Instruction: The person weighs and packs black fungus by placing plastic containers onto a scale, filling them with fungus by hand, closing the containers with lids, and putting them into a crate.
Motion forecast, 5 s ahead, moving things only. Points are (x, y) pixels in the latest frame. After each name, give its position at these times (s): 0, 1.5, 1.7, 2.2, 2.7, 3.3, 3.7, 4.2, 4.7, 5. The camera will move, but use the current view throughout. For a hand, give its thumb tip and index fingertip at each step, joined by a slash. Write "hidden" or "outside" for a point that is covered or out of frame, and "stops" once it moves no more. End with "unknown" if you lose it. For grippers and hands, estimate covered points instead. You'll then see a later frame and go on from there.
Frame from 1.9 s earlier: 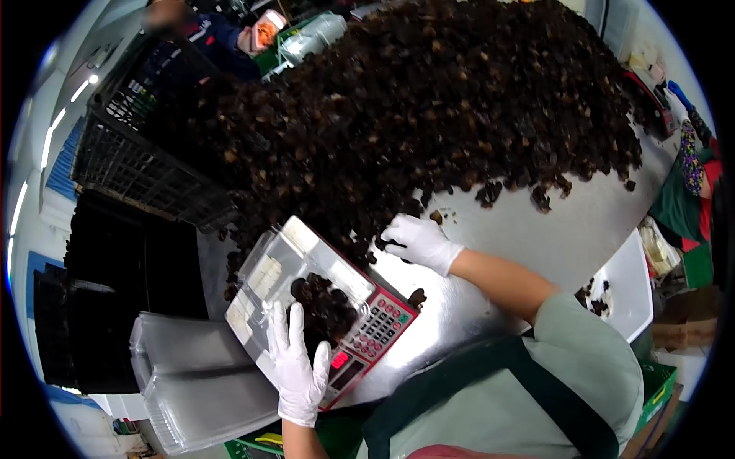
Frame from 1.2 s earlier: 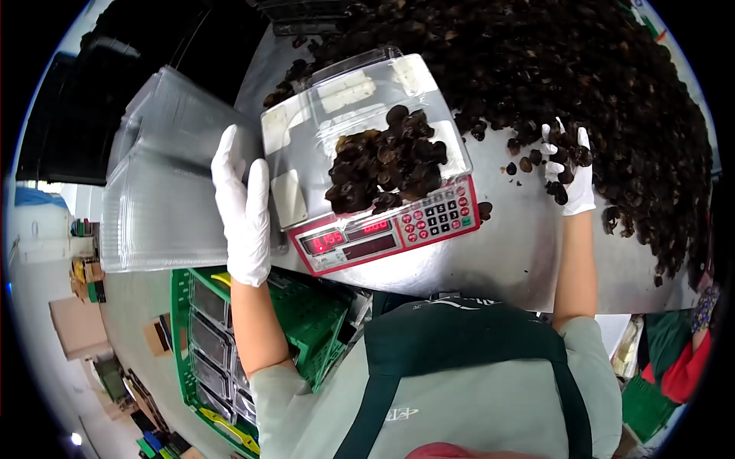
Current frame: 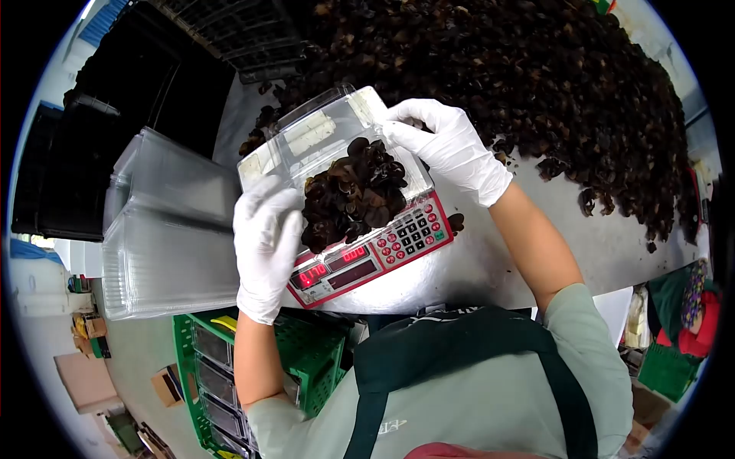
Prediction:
small black fungus scrap: hidden (510, 148) (577, 254) hidden hidden hidden hidden hidden hidden hidden
left hand: (295, 217)/(293, 191) (318, 207)/(318, 181) (296, 193)/(299, 175) (351, 173)/(337, 163) (324, 195)/(317, 187) (317, 211)/(307, 198) (411, 215)/(411, 203) (543, 314)/(593, 276) (307, 232)/(286, 179) (345, 227)/(325, 171)
right hand: (383, 130)/(382, 122) (482, 160)/(477, 161) (588, 237)/(584, 235) (480, 182)/(475, 178) (381, 148)/(379, 143) (365, 148)/(361, 137) (541, 182)/(535, 172) (621, 268)/(618, 257) (313, 171)/(313, 165) (502, 169)/(501, 140)

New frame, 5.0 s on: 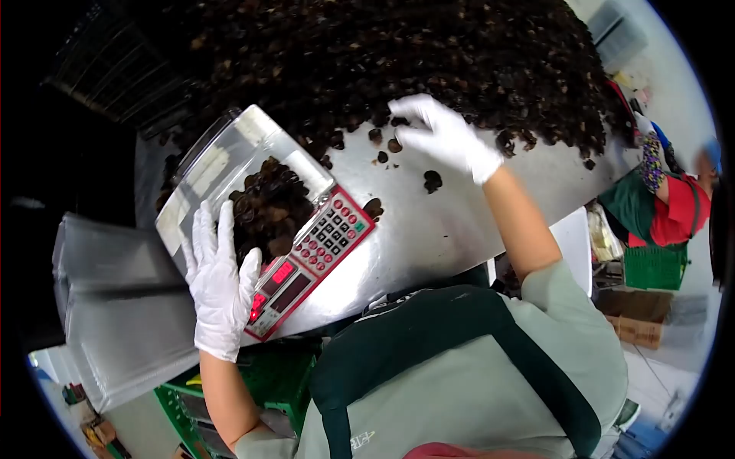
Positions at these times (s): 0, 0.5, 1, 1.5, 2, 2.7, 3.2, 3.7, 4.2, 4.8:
clear plastic clamshell container: (255, 193) (255, 193) (255, 193) (255, 193) (255, 193) (255, 193) (255, 193) (248, 203) stops
small handful of black fungus: hidden hidden (369, 120) (268, 162) (329, 116) (411, 166) hidden hidden hidden hidden
left hand: (259, 250)/(224, 202) (252, 245)/(224, 203) (186, 250)/(156, 222) (175, 257)/(143, 231) (196, 254)/(161, 219) (288, 233)/(256, 169) (174, 224)/(146, 193) (182, 187)/(156, 172) (162, 191)/(143, 174) (182, 248)/(170, 219)
right hand: (399, 141)/(391, 113) (374, 209)/(367, 200) (372, 127)/(366, 113) (259, 182)/(253, 162) (308, 137)/(302, 127) (398, 141)/(385, 148) (278, 185)/(249, 165) (388, 163)/(368, 150) (366, 191)/(353, 185) (257, 265)/(249, 255)

